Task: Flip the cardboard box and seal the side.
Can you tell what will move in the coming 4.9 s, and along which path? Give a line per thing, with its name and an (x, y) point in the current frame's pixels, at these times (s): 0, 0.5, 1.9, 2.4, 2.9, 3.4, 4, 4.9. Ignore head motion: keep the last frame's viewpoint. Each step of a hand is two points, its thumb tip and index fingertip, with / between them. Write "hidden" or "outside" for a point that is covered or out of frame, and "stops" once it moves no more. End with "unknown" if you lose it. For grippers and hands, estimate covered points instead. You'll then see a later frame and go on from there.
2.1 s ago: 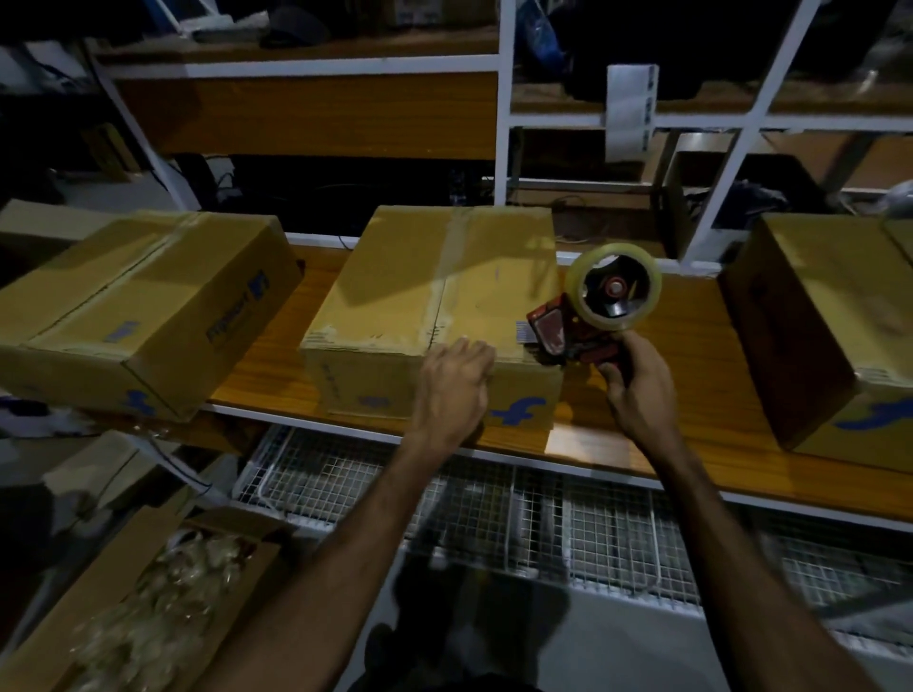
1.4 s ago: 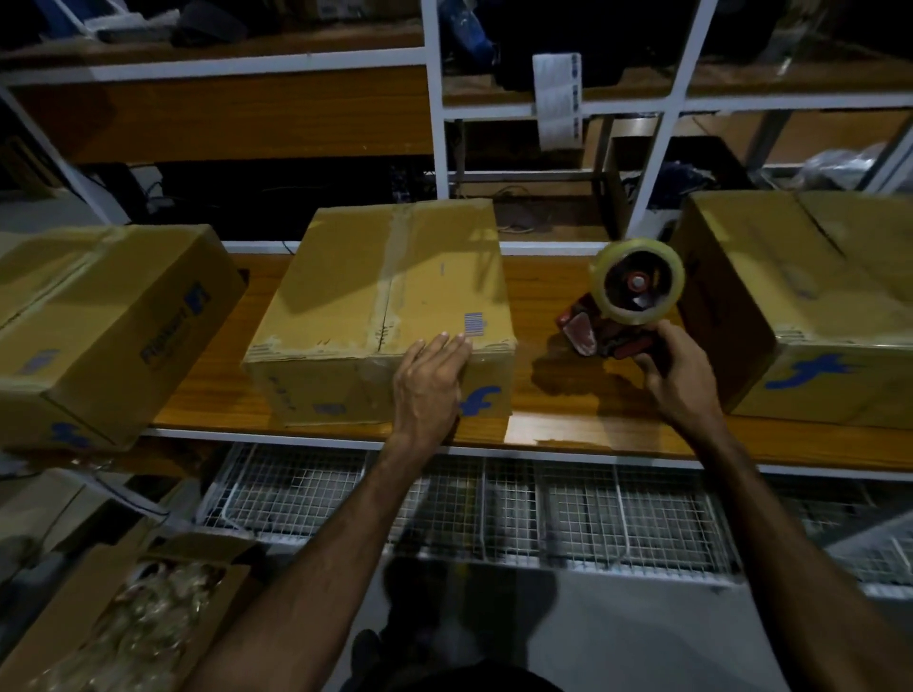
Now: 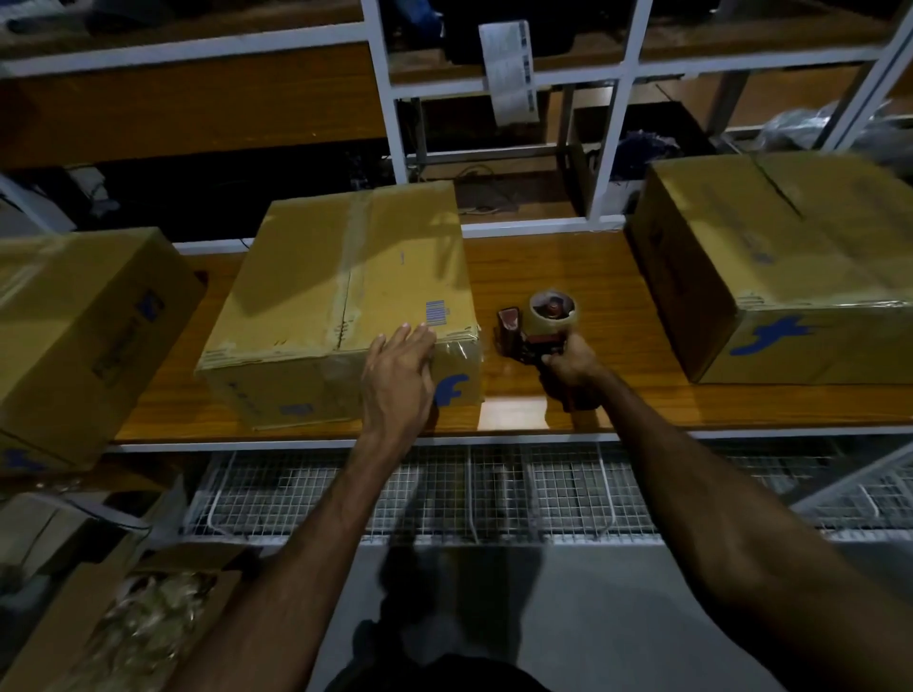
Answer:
left hand: (420, 355)/(426, 330) (417, 356)/(426, 330) (418, 375)/(425, 327) (416, 365)/(420, 332) (437, 336)/(438, 334) (437, 350)/(445, 324) (189, 398)/(209, 354) (215, 387)/(213, 371)
right hand: (549, 362)/(549, 334) (507, 371)/(518, 322) (472, 328)/(473, 328) (461, 355)/(469, 333) (458, 355)/(468, 335) (471, 364)/(469, 328) (325, 359)/(311, 329) (261, 365)/(297, 340)

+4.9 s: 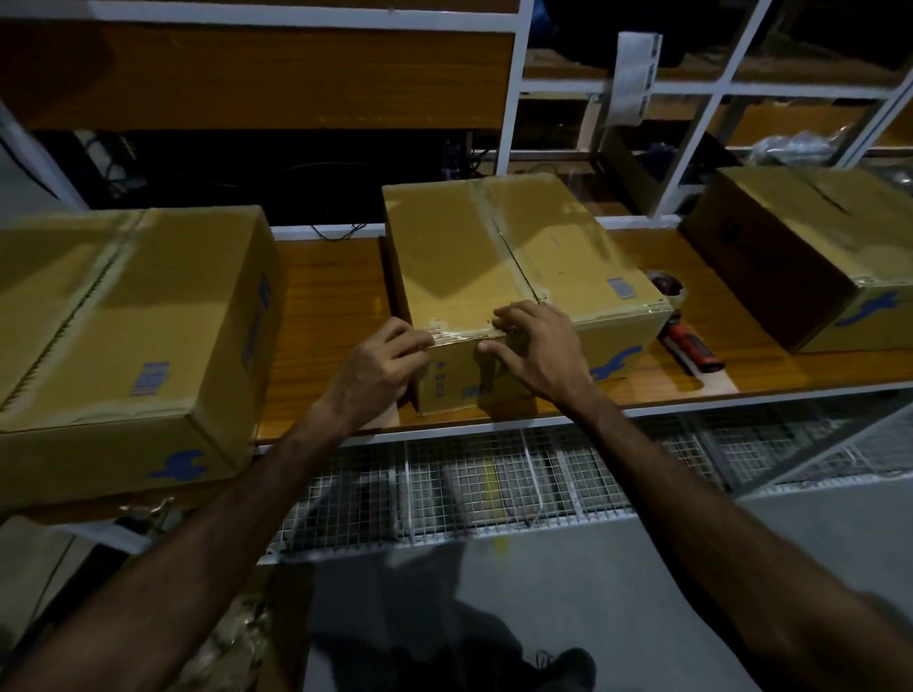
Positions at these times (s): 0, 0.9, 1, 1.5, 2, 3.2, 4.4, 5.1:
tan cardboard box with blue logo: (511, 285) (511, 285) (511, 285) (511, 285) (511, 285) (511, 285) (502, 286) (501, 312)
left hand: (418, 370)/(421, 352) (426, 355)/(429, 343) (424, 354)/(428, 341) (423, 351)/(430, 341) (421, 352)/(430, 338) (527, 335)/(527, 309) (494, 190)/(473, 183) (454, 188)/(449, 196)
right hand: (480, 344)/(498, 320) (484, 343)/(492, 332) (519, 337)/(529, 327) (646, 304)/(650, 303) (661, 304)/(628, 313) (539, 335)/(531, 312) (528, 267)/(556, 294) (508, 213)/(518, 208)

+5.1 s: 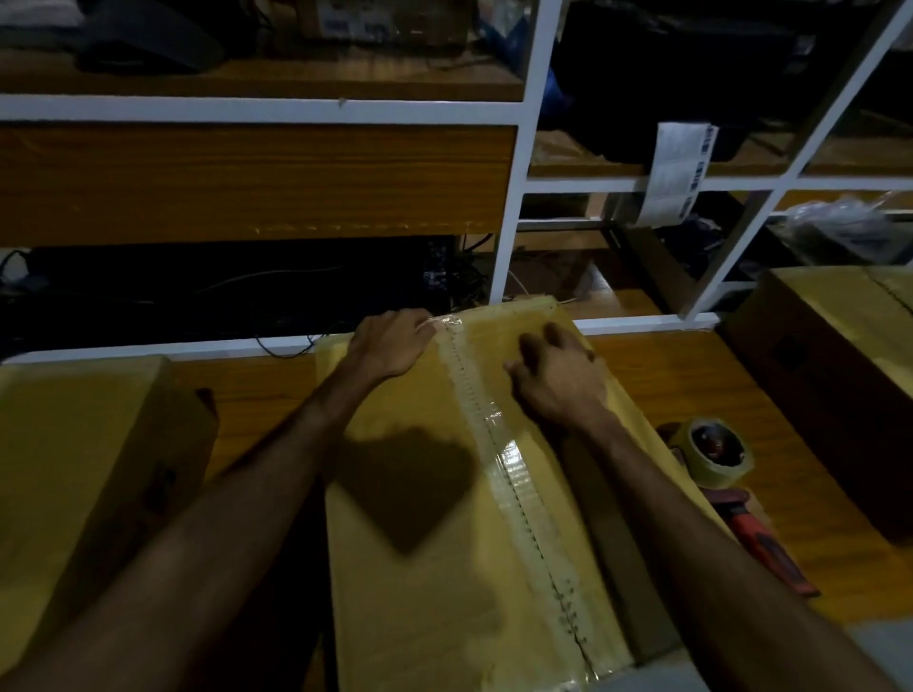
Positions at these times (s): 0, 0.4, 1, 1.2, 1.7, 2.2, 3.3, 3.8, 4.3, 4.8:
tan cardboard box with blue logo: (499, 492) (501, 501) (492, 518) (447, 495) (459, 531) (464, 567) (519, 487) stops
red handheld tape dispenser: (728, 495) (728, 495) (728, 495) (728, 495) (728, 495) (728, 495) (728, 495) (717, 484) (758, 473) (909, 486)
left hand: (436, 318)/(431, 319) (409, 504)/(359, 440) outside/(502, 631) (300, 628)/(289, 576) (379, 682)/(349, 646) outside/(436, 633) (548, 655)/(514, 578) (703, 599)/(687, 538) (788, 541)/(758, 525) (869, 509)/(848, 550)
right hand: (508, 361)/(521, 345) (527, 344)/(537, 317) (543, 363)/(560, 347) (577, 399)/(600, 389) (661, 529)/(696, 528) outside (762, 530)/(728, 506) (718, 531)/(704, 480) (756, 512)/(748, 479) (873, 552)/(886, 522)

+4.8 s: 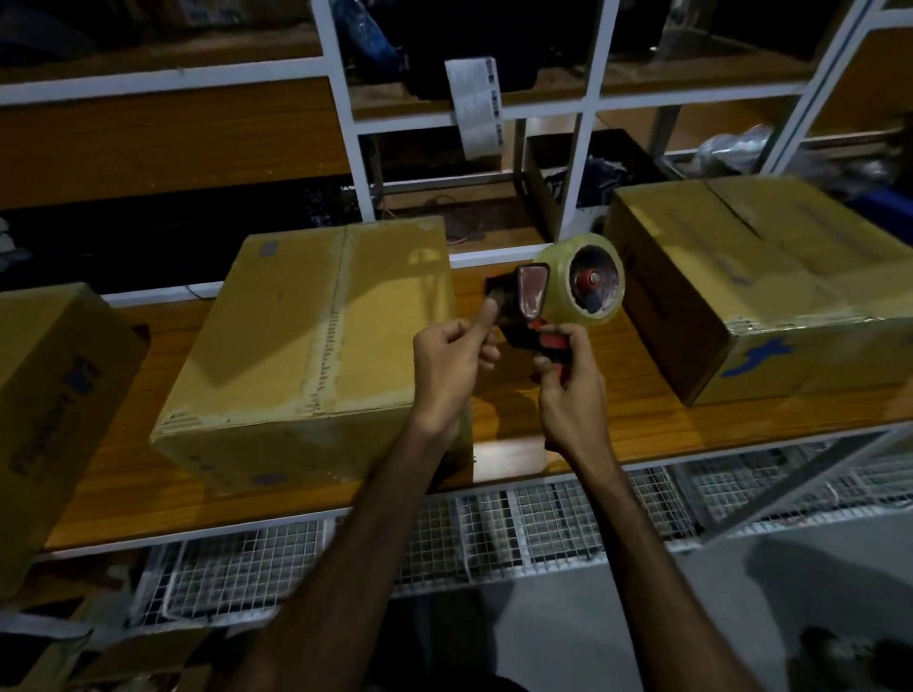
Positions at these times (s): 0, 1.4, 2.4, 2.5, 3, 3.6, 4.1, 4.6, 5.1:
red handheld tape dispenser: (556, 302) (162, 328) (122, 357) (129, 360) (154, 374) (149, 373) (163, 380) (359, 352) (520, 344)
left hand: (489, 307)/(496, 346) (176, 406)/(178, 407) (150, 444)/(153, 444) (158, 446)/(160, 449) (189, 443)/(200, 456) (199, 454)/(188, 424) (175, 448)/(184, 427) (181, 448)/(186, 426) (181, 463)/(191, 425)
right hand: (543, 358)/(543, 332) (272, 376)/(252, 355) (261, 381)/(234, 343) (268, 385)/(238, 348) (276, 404)/(260, 370) (259, 406)/(254, 367) (269, 409)/(252, 369) (423, 383)/(415, 346) (543, 389)/(540, 361)

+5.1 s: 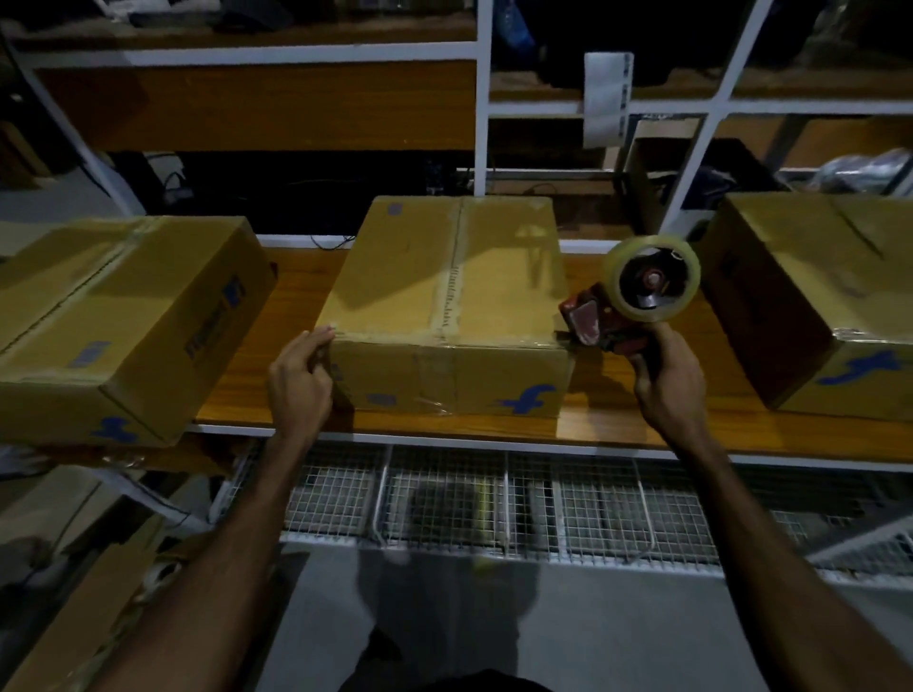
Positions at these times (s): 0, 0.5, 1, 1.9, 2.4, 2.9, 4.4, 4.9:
red handheld tape dispenser: (631, 305) (631, 307) (640, 312) (636, 351) (625, 347) (691, 335) (632, 353) (637, 358)
left hand: (318, 365)/(329, 336) (534, 358)/(527, 327) (523, 362)/(533, 327) (531, 357)/(534, 327) (533, 355)/(536, 327) (521, 358)/(533, 326) (535, 353)/(536, 324) (539, 355)/(536, 323)
right hand: (635, 359)/(637, 333) (627, 360)/(628, 332) (652, 364)/(653, 335) (681, 390)/(664, 363) (669, 375)/(656, 352) (726, 390)/(720, 358) (630, 386)/(636, 347) (549, 387)/(598, 348)

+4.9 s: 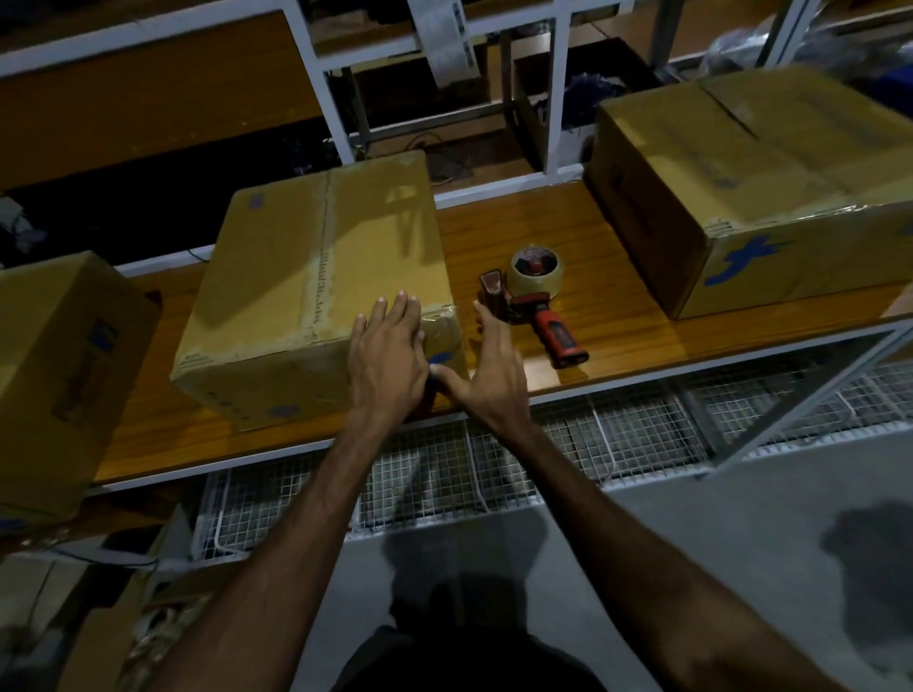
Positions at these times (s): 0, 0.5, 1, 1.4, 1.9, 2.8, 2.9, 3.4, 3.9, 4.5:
left hand: (416, 329)/(408, 296) (411, 331)/(407, 295) (411, 333)/(407, 297) (409, 334)/(406, 295) (403, 338)/(406, 295) (399, 347)/(406, 297) (399, 350)/(402, 298) (276, 369)/(293, 333) (171, 409)/(169, 362) (187, 388)/(182, 372)
right hand: (433, 360)/(478, 305) (489, 325)/(486, 316) (469, 349)/(468, 342) (460, 366)/(454, 352) (452, 334)/(459, 335) (436, 319)/(440, 309) (444, 330)/(442, 313) (465, 346)/(442, 312) (334, 335)/(314, 327) (221, 357)/(219, 358)

